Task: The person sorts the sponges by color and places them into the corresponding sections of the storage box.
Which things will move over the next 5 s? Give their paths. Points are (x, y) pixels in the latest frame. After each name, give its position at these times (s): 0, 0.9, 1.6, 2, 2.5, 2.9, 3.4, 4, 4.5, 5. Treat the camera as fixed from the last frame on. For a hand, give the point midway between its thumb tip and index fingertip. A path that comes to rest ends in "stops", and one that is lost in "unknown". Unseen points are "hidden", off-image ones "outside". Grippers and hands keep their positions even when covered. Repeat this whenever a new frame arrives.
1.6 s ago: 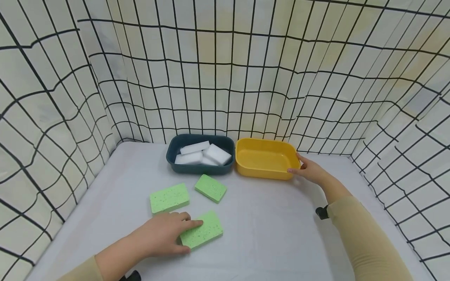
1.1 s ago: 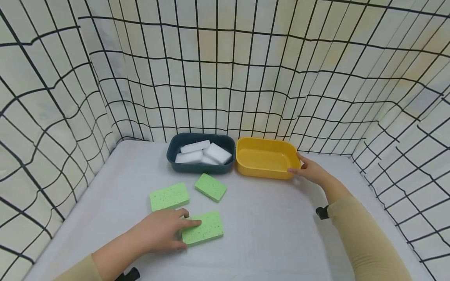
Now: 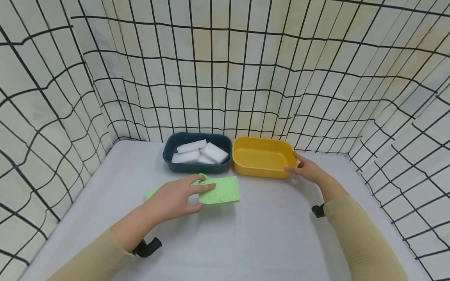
green sponge: (219, 190) (248, 153) (265, 155) (267, 160) (264, 160) stops
left hand: (201, 196) (231, 157) (249, 155) (250, 159) (245, 157) (249, 155) (249, 152) (220, 153) (196, 172) (197, 184)

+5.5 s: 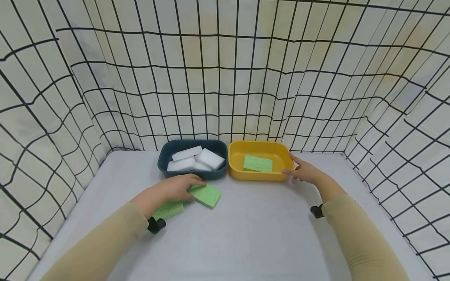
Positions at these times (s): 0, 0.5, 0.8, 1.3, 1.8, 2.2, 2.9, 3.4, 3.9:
green sponge: (205, 195) (205, 197) (204, 197) (206, 196) (210, 191) (224, 183) (257, 160) (266, 162) (271, 165)
left hand: (192, 191) (191, 194) (189, 194) (189, 192) (193, 187) (207, 180) (240, 156) (251, 158) (255, 162)

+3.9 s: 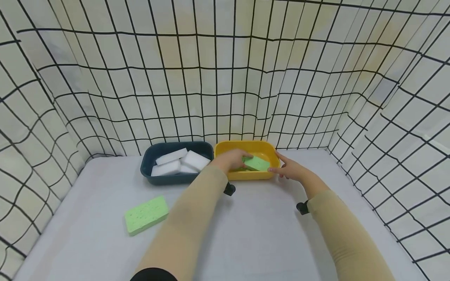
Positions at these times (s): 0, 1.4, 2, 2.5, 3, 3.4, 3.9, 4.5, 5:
green sponge: (147, 215) (147, 215) (147, 215) (147, 215) (147, 215) (126, 227) (125, 225) (131, 214) (185, 181)
left hand: (241, 162) (222, 159) (182, 178) (144, 200) (133, 215) (130, 223) (130, 223) (140, 206) (180, 179)

